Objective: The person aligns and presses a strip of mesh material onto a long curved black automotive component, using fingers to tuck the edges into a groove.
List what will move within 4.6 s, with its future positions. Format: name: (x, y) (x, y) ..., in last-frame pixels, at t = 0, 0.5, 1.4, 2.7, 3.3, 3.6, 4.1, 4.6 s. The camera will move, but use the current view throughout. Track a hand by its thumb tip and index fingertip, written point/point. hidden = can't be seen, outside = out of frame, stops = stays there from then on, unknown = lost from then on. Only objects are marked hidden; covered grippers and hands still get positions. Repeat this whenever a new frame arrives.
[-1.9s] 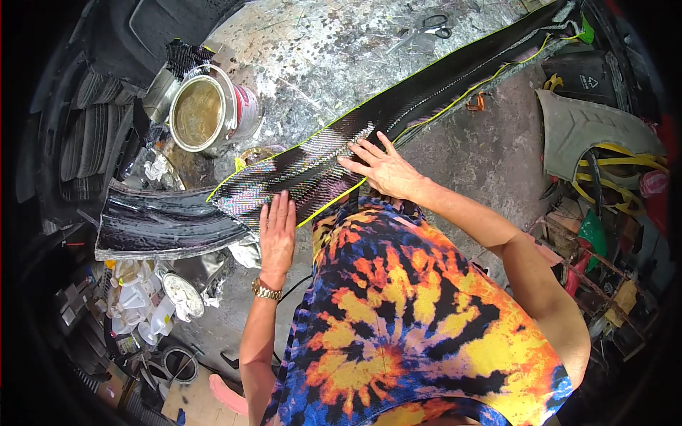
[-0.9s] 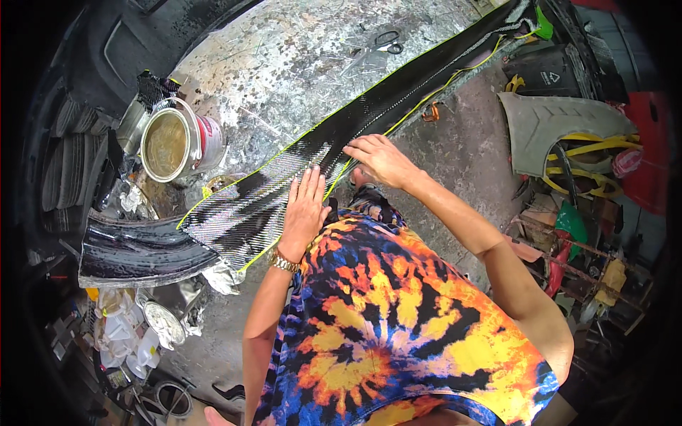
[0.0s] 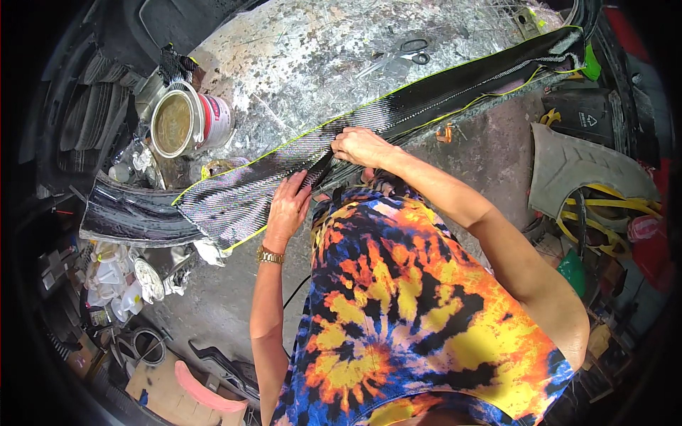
black carbon fiber mesh strip with yellow edges: (371, 120) (348, 132) (325, 145) (302, 149) (291, 154) (291, 153) (291, 156) (305, 153)
left hand: (309, 197)/(309, 186) (314, 199)/(311, 185) (299, 207)/(289, 182) (260, 211)/(260, 211) (252, 213)/(255, 215) (241, 217)/(243, 217) (208, 232)/(211, 234) (194, 222)/(191, 221)
right hand: (336, 158)/(340, 151) (338, 172)/(335, 165) (330, 174)/(325, 163) (293, 212)/(263, 195) (283, 215)/(253, 203) (284, 214)/(254, 202) (283, 218)/(253, 205) (292, 213)/(263, 201)

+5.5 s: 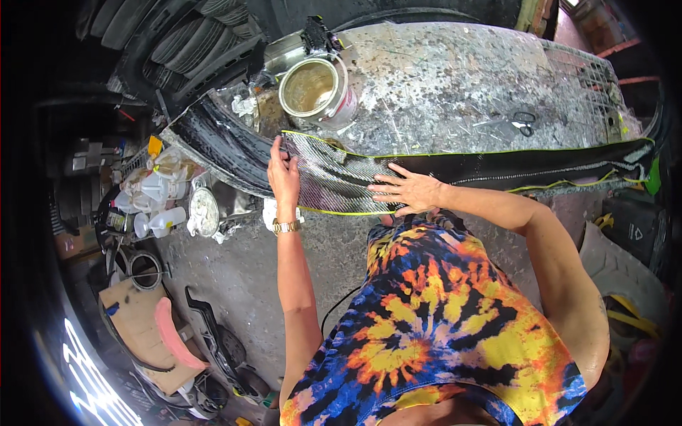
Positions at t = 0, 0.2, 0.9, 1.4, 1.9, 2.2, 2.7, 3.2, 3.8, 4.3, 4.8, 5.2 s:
black carbon fiber mesh strip with yellow edges: (428, 170) (429, 170) (439, 174) (442, 174) (444, 175) (449, 174) stops
left hand: (296, 160)/(277, 138) (295, 157)/(277, 130) (365, 210)/(374, 196) (309, 153)/(300, 130) (317, 142)/(314, 136) (337, 163)/(340, 151) (362, 206)/(367, 181) (358, 204)/(363, 183) (333, 201)/(338, 181) (332, 201)/(336, 181) (374, 209)/(376, 187) (347, 202)/(348, 181)
right hand: (396, 218)/(374, 197) (394, 219)/(372, 198) (410, 233)/(405, 204) (366, 219)/(359, 191) (349, 217)/(343, 187) (357, 221)/(353, 188) (373, 211)/(374, 183) (377, 209)/(379, 184) (381, 212)/(380, 187) (395, 213)/(396, 191) stops

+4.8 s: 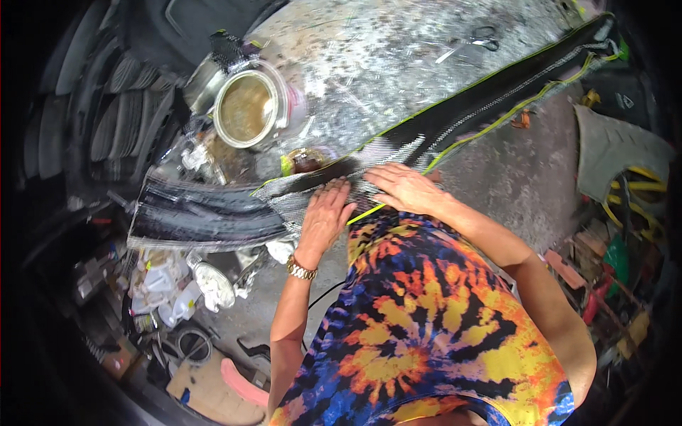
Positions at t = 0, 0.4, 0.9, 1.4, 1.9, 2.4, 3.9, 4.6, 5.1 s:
black carbon fiber mesh strip with yellow edges: (421, 134) (421, 133) (425, 127) (428, 126) (441, 120) (444, 120) (452, 125) (453, 134) (447, 134)
left hand: (354, 204)/(347, 181) (324, 211)/(317, 190) (335, 159)/(325, 149) (354, 145)/(340, 145) (351, 145)/(346, 126) (414, 167)/(422, 141) (423, 182)/(418, 154) (417, 189)/(413, 167) (415, 188)/(414, 164)
right hand: (376, 198)/(368, 175) (380, 193)/(371, 171) (377, 191)/(370, 167) (373, 191)/(366, 167) (370, 196)/(360, 171) (476, 153)/(477, 136) (419, 138)/(416, 145) (423, 146)/(416, 154) (446, 133)/(439, 142)

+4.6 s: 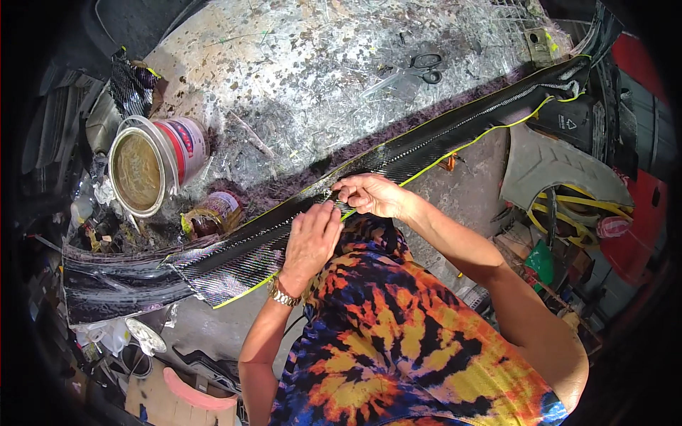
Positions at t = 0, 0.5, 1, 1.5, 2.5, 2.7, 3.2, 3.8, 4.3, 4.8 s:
black carbon fiber mesh strip with yellow edges: (375, 167) (367, 167) (370, 168) (370, 161) (361, 164) (358, 158) (359, 151) (359, 155) stops
left hand: (339, 226)/(334, 204) (337, 224)/(334, 200) (337, 225)/(332, 195) (330, 229)/(333, 206) (311, 239)/(316, 215) (307, 233)/(310, 206) (316, 219)/(316, 191) (316, 221)/(313, 192) (315, 222)/(312, 191) (299, 249)/(301, 227)
right hand: (343, 180)/(335, 188) (368, 167)/(361, 176) (364, 211)/(357, 196) (356, 208)/(348, 194) (334, 217)/(326, 211) (332, 207)/(325, 200) (337, 191)/(332, 185) (332, 201)/(327, 198) (335, 208)/(323, 200) (335, 217)/(324, 204)

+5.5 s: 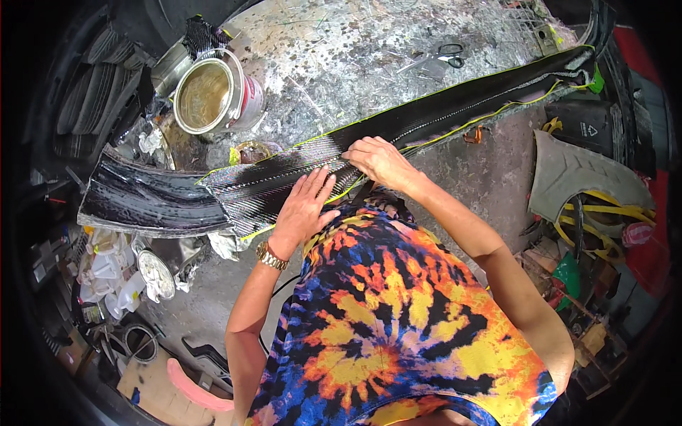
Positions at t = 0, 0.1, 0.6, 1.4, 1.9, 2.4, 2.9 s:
black carbon fiber mesh strip with yellow edges: (386, 130) (388, 129) (383, 133) (384, 132) (390, 134) (385, 128) (409, 108)
left hand: (336, 211)/(332, 176) (340, 205)/(334, 172) (322, 193)/(329, 169) (301, 205)/(311, 183) (318, 210)/(326, 178) (324, 202)/(335, 175) (363, 217)/(364, 211)
right hand: (354, 165)/(349, 156) (348, 164)/(344, 156) (358, 200)/(359, 197) (343, 175)/(337, 165) (380, 161)/(377, 152) (386, 177)/(384, 170) (390, 193)/(396, 200)

